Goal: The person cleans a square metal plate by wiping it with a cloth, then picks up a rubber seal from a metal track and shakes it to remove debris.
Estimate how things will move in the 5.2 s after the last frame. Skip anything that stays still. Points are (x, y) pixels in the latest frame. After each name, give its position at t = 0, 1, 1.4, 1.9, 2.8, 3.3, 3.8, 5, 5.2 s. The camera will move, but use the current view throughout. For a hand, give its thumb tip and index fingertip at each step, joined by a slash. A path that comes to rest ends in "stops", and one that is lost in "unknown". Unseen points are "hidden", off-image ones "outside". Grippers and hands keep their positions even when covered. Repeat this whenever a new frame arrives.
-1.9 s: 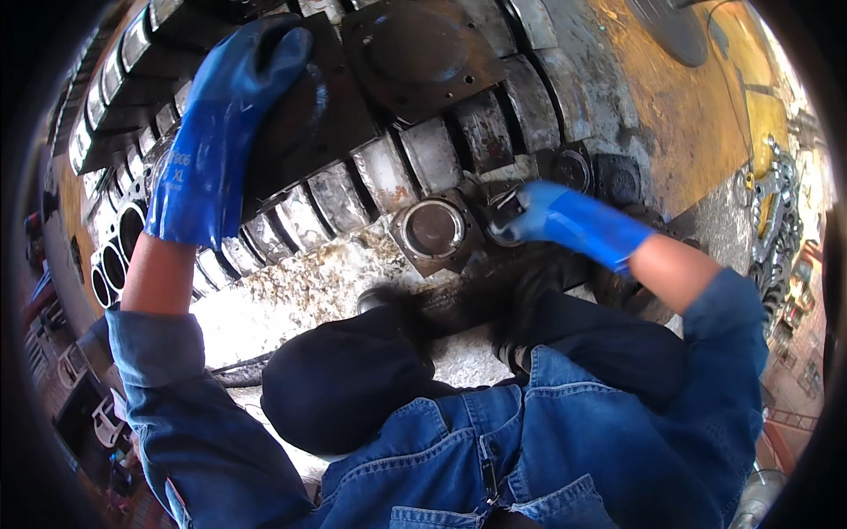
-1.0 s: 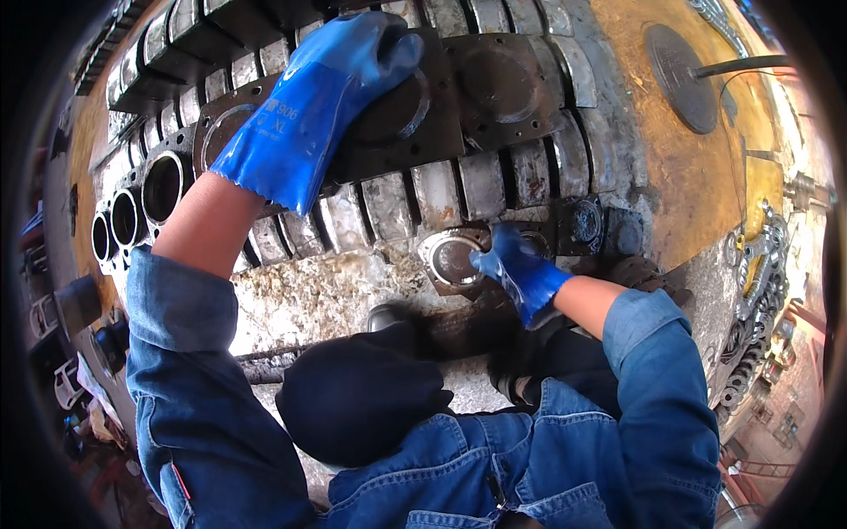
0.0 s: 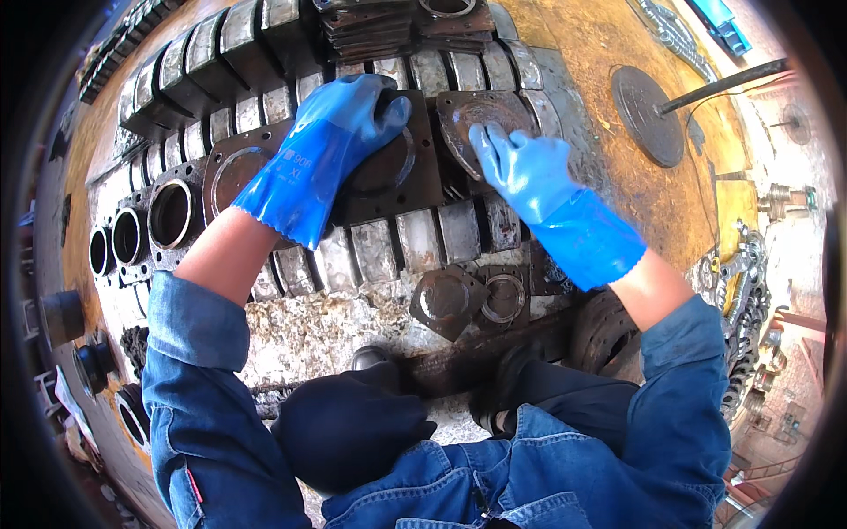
square metal plate with ring collar: (484, 132) (469, 138) (469, 142) (466, 143) (466, 147) (464, 150) (483, 147) stops
left hand: (404, 105)/(384, 90) (398, 107)/(384, 90) (387, 108)/(377, 91) (385, 106)/(375, 92) (392, 109)/(379, 95) (390, 107)/(376, 95) (368, 102)/(359, 89) (374, 107)/(357, 87) (372, 115)/(363, 89)
right hand: (510, 160)/(481, 125) (476, 109)/(486, 85) (504, 91)/(499, 91) (508, 91)/(496, 101) (509, 91)/(499, 98) (505, 90)/(498, 104) (611, 182)/(607, 179) (604, 253)/(607, 250) (605, 256)/(614, 251)

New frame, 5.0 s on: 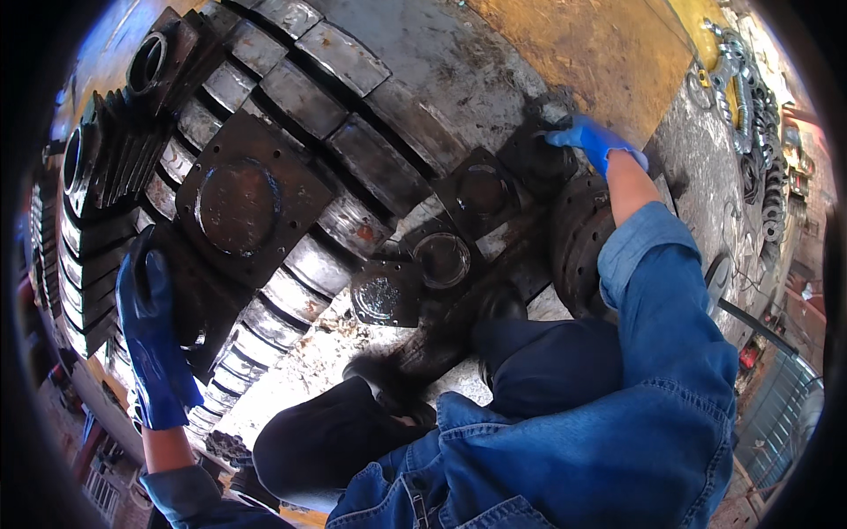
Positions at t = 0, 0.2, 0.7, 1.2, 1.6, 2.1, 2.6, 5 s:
square metal plate with ring collar: (540, 160) (533, 158) (531, 157) (534, 163) (535, 145) (533, 159) (313, 164) (238, 202)
left hand: (154, 264)/(141, 245) (157, 273)/(142, 247) (150, 262)/(147, 242) (157, 260)/(148, 239) (156, 277)/(140, 244) (159, 249)/(154, 231) (163, 241)/(159, 226) (154, 252)/(150, 235)
right hand: (545, 137)/(551, 125) (546, 141)/(560, 123) (550, 147)/(565, 128) (551, 153)/(571, 142) (544, 117)/(544, 110) (550, 154)/(537, 130) (375, 82)/(381, 87) (488, 170)/(491, 169)

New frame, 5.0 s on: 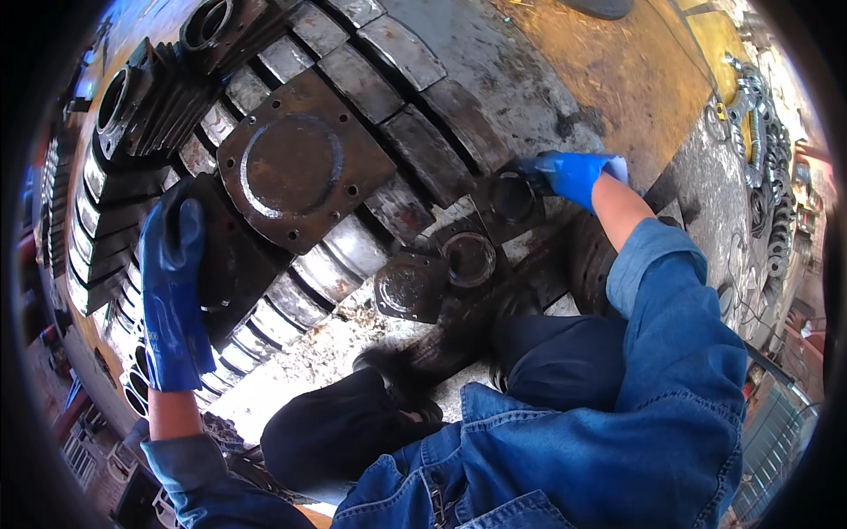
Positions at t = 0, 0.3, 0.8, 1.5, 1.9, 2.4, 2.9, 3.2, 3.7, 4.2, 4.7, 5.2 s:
square metal plate with ring collar: (511, 200) (499, 196) (512, 200) (511, 198) (596, 116) (425, 46) (407, 82) (399, 86) (418, 91) (407, 97) stops
right hand: (521, 177)/(523, 177) (517, 169)/(531, 169) (516, 170)/(527, 173) (513, 202)/(518, 187) (594, 113)/(608, 114) (466, 43)/(454, 43) (447, 47)/(469, 27) (429, 57)/(450, 50) (447, 74)/(468, 90) (415, 133)/(409, 68) (473, 98)/(483, 71) (437, 278)/(425, 249)

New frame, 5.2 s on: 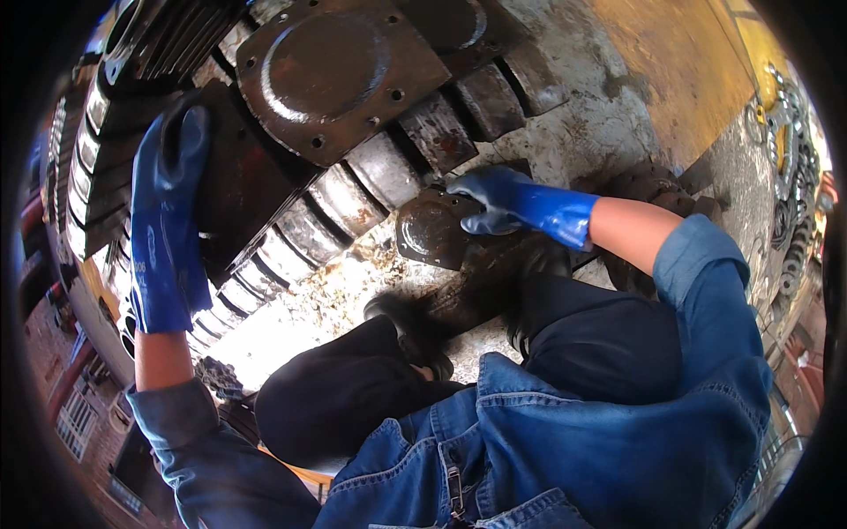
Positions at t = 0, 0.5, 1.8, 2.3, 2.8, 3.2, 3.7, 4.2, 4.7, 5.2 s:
square metal plate with ring collar: (437, 227) (452, 230) (539, 67) (469, 15) (465, 1) (437, 5) (430, 35) (463, 10) stops
left hand: (201, 113)/(199, 105) (199, 104)/(205, 96) (207, 111)/(202, 92) (208, 117)/(206, 102) (203, 115)/(204, 104) (193, 126)/(188, 112) (197, 127)/(185, 111) (209, 115)/(206, 99) (211, 119)/(198, 92) (466, 228)/(455, 219)
right hand: (469, 224)/(458, 192) (453, 212)/(464, 198) (601, 72)/(570, 40) outside outside outside outside outside (561, 185)/(541, 178) (530, 190)/(523, 191)

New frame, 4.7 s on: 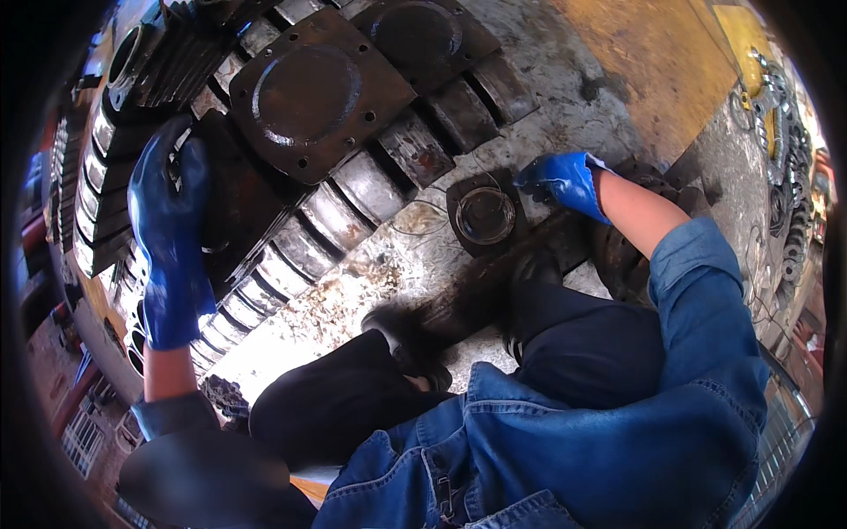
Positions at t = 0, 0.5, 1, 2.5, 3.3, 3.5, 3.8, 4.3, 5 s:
square metal plate with ring collar: (484, 213) (480, 215) (480, 217) (486, 30) (417, 29) (417, 28) (415, 32) (427, 25) (317, 131)
left hand: (209, 146)/(196, 121) (455, 240)/(444, 233) (464, 229)/(458, 227) (268, 37)/(244, 23) (298, 43)/(282, 50) (301, 39)/(284, 48) (306, 36)/(287, 45) (291, 43)/(275, 41) (262, 86)/(248, 46)
right hand: (543, 192)/(524, 187) (515, 200)/(509, 201) (499, 222)/(491, 212) (524, 43)/(486, 26) outside outside outside outside (497, 204)/(476, 173)

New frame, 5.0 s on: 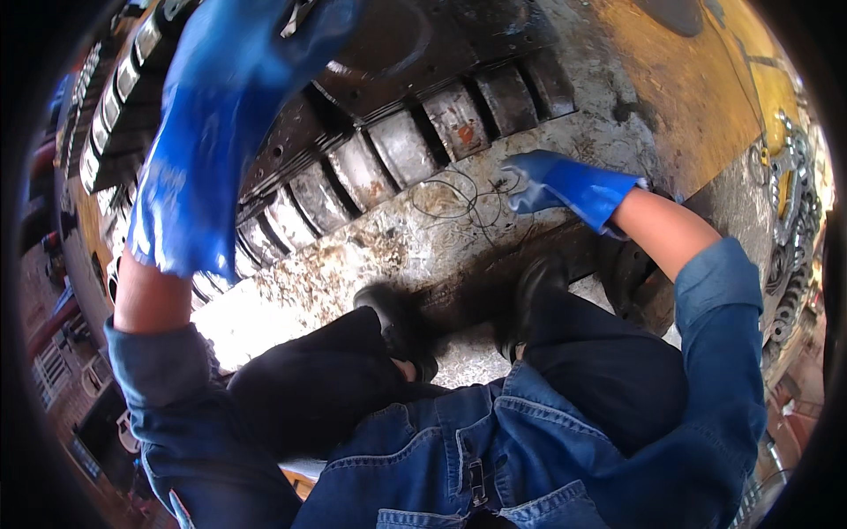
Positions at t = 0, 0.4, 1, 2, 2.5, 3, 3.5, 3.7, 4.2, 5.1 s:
bunch of thin black rubber seals: (466, 200) (466, 200) (469, 203) (451, 211) (451, 211) (445, 219) (419, 228) (391, 231) (348, 243) (250, 391)
left hand: (350, 6)/outside (190, 266)/(186, 243) (280, 295)/(294, 291) (408, 238)/(414, 224) (428, 207)/(439, 203) (442, 205)/(450, 201) (415, 232)/(431, 210) (403, 226)/(422, 210) (381, 240)/(399, 232) (327, 254)/(378, 225)
right hand: (522, 199)/(507, 166) (496, 208)/(470, 168) (498, 225)/(487, 197) (500, 211)/(508, 179) (527, 214)/(527, 220) (470, 219)/(466, 210) (446, 222)/(441, 215) (430, 227)/(425, 218) (401, 248)/(392, 237) (506, 151)/(413, 170)

